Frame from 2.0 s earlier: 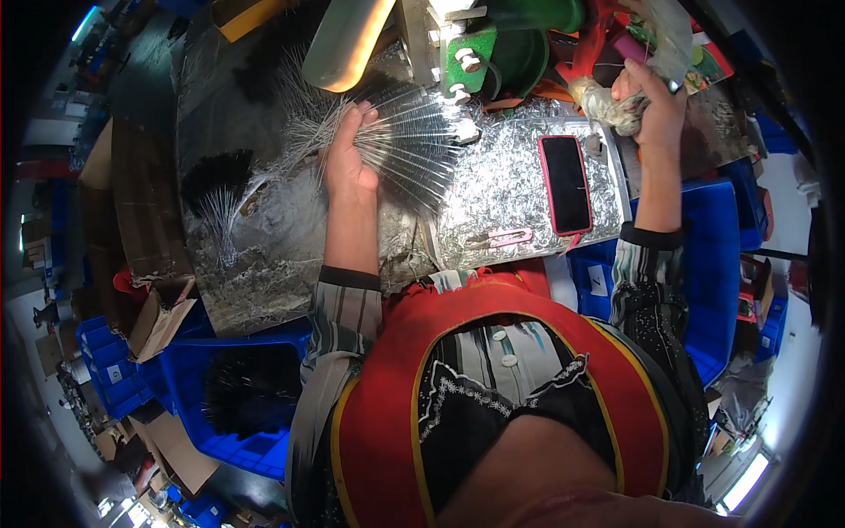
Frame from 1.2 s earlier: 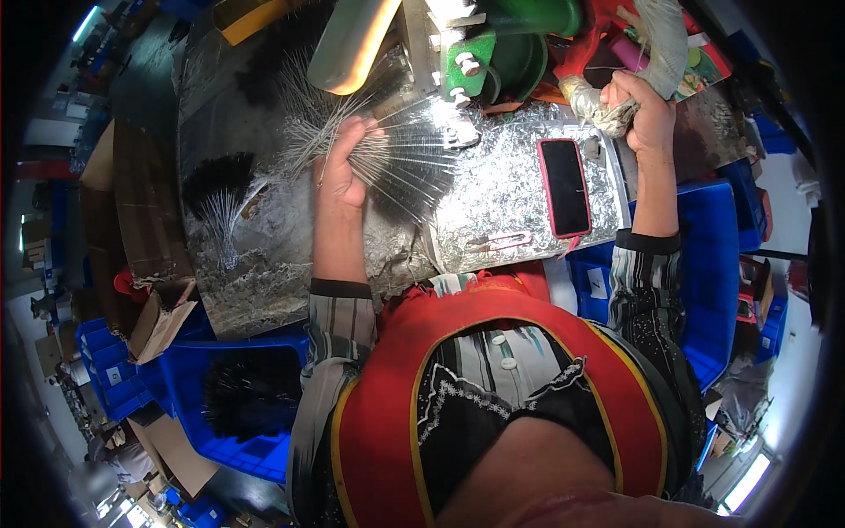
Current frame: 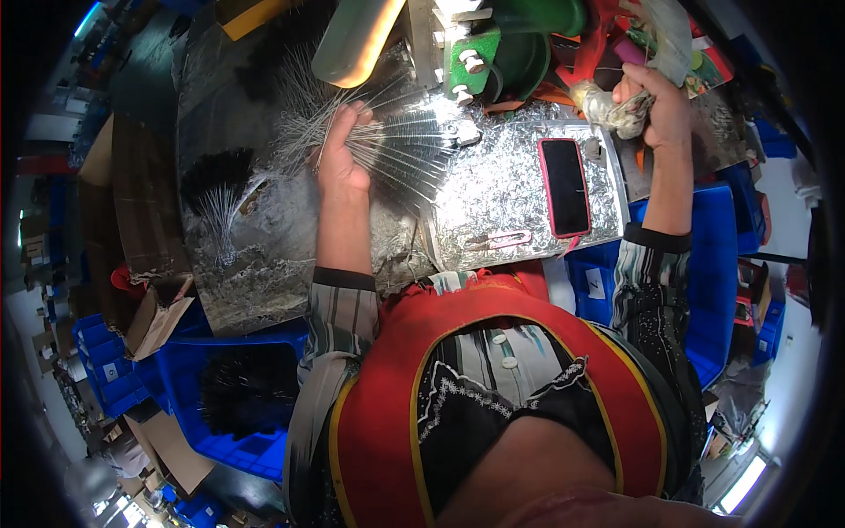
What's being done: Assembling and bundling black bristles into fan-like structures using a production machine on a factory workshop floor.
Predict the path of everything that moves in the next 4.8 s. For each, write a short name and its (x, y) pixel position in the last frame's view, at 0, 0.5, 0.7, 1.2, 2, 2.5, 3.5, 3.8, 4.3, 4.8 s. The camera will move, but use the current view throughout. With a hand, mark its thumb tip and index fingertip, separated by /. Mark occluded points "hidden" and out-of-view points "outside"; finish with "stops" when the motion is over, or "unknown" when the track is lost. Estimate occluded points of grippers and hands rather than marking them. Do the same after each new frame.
cloth-wrapped press lever handle: (654, 75) (632, 90) (634, 89) (640, 82) (652, 73) (654, 74) (644, 78) (657, 74) (653, 72) (642, 77)
left hand: (351, 111)/(346, 107) (346, 108)/(345, 106) (345, 110)/(354, 104) (365, 123)/(357, 116) (358, 125)/(348, 118) (363, 115)/(347, 111) (361, 121)/(348, 114) (360, 122)/(347, 117) (360, 115)/(344, 111) (346, 113)/(338, 109)
right hand: (629, 63)/(635, 87) (609, 81)/(606, 90) (604, 85)/(602, 93) (615, 77)/(615, 89) (621, 65)/(625, 81) (628, 60)/(641, 92) (621, 70)/(629, 96) (621, 61)/(634, 92) (628, 61)/(639, 90) (619, 74)/(623, 97)

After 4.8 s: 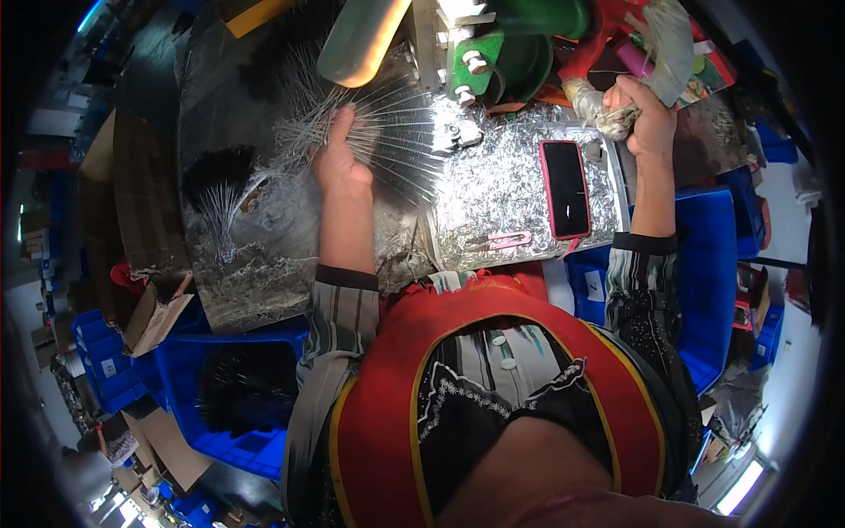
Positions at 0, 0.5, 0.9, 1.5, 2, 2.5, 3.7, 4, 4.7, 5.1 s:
left hand: (351, 110)/(342, 105) (360, 102)/(341, 99) (370, 117)/(365, 113) (365, 118)/(360, 113) (364, 118)/(358, 113) (355, 115)/(350, 113) (354, 108)/(357, 106) (363, 110)/(364, 106) (368, 123)/(364, 115) (362, 120)/(359, 115)
right hand: (624, 78)/(628, 101) (634, 66)/(644, 94) (608, 87)/(607, 94) (630, 67)/(640, 93) (636, 63)/(641, 81) (621, 74)/(627, 95) (631, 66)/(643, 91) (608, 87)/(610, 96) (625, 76)/(625, 82) (629, 69)/(635, 91)

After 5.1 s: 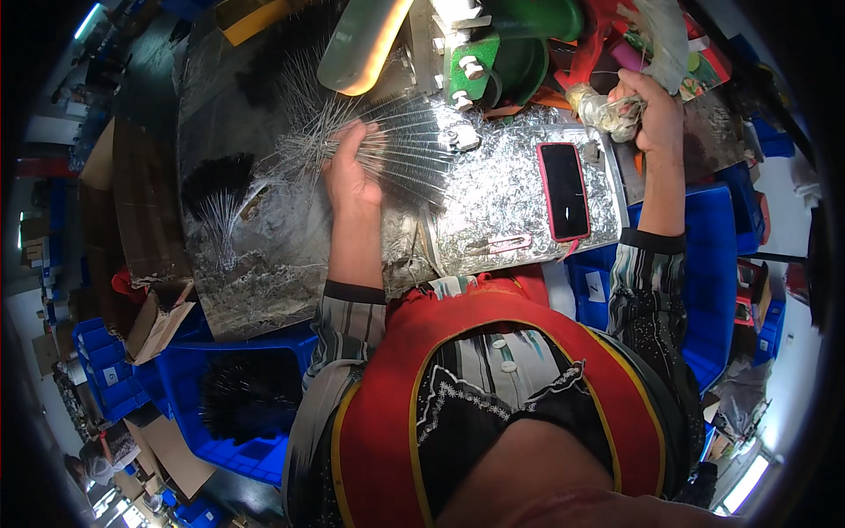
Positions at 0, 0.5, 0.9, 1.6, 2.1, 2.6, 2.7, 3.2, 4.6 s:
cloth-wrapped press lever handle: (648, 79) (640, 86) (658, 73) (645, 83) (657, 77) (637, 95) (637, 97) (650, 78) (641, 93)
left hand: (363, 126)/(359, 120) (363, 127)/(356, 122) (363, 121)/(353, 117) (374, 116)/(359, 108) (369, 116)/(353, 111) (390, 128)/(386, 119) (384, 127)/(380, 119) (373, 128)/(363, 120) (369, 121)/(358, 114)
right hand: (628, 70)/(633, 93) (616, 83)/(617, 99) (633, 57)/(638, 73) (620, 81)/(624, 95) (633, 65)/(642, 89) (603, 90)/(603, 97) (605, 88)/(603, 103) (626, 72)/(633, 92) (614, 90)/(612, 97)

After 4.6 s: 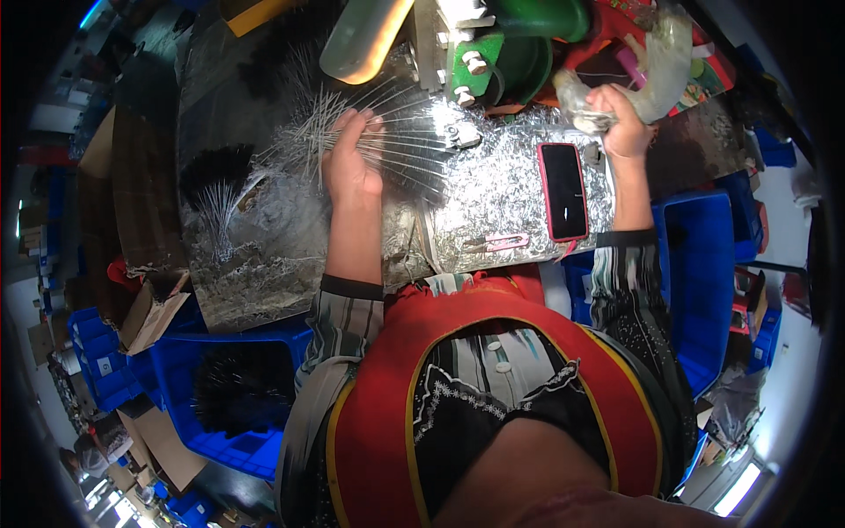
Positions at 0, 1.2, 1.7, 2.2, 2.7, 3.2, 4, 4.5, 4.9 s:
cloth-wrapped press lever handle: (639, 92) (647, 79) (659, 75) (646, 78) (657, 79) (644, 77) (637, 94) (636, 95) (655, 75)
left hand: (364, 118)/(353, 111) (365, 114)/(351, 104) (362, 115)/(347, 107) (361, 114)/(343, 105) (362, 100)/(344, 94) (355, 109)/(340, 102) (367, 106)/(359, 101) (363, 117)/(355, 112) (359, 110)/(351, 108)
right hand: (612, 90)/(610, 96) (625, 76)/(626, 88) (634, 65)/(636, 74) (622, 75)/(625, 87) (632, 68)/(636, 84) (622, 73)/(627, 94) (603, 90)/(603, 92) (602, 89)/(599, 93) (627, 67)/(632, 82)

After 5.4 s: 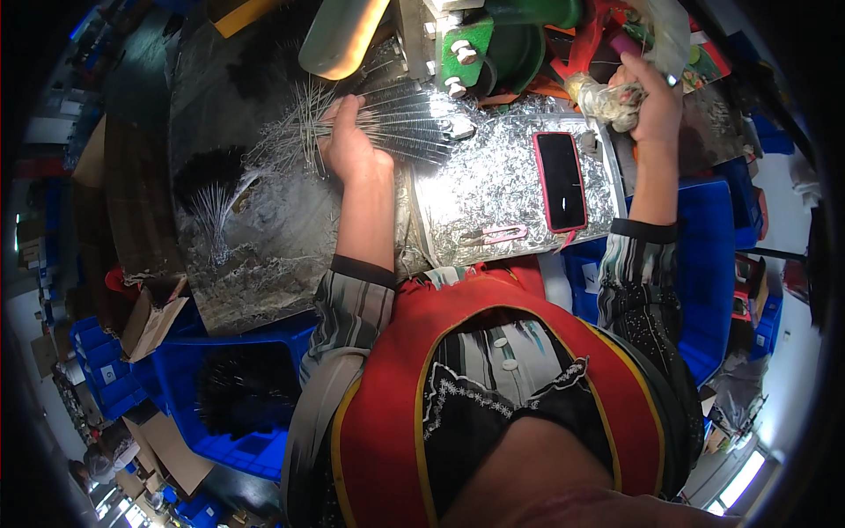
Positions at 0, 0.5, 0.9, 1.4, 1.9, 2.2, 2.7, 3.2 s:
cloth-wrapped press lever handle: (651, 66) (645, 72) (647, 70) (637, 87) (655, 68) (646, 67) (637, 85) (657, 70)
left hand: (354, 97)/(350, 96) (367, 99)/(351, 95) (359, 104)/(347, 102) (359, 99)/(347, 98) (347, 107)/(336, 105) (343, 106)/(331, 107) (377, 105)/(359, 94) (367, 105)/(347, 95)
right hand: (626, 61)/(630, 80) (622, 68)/(621, 74) (625, 61)/(629, 83) (608, 79)/(610, 90) (633, 55)/(634, 67) (624, 63)/(626, 77) (601, 79)/(599, 83) (632, 57)/(634, 70)

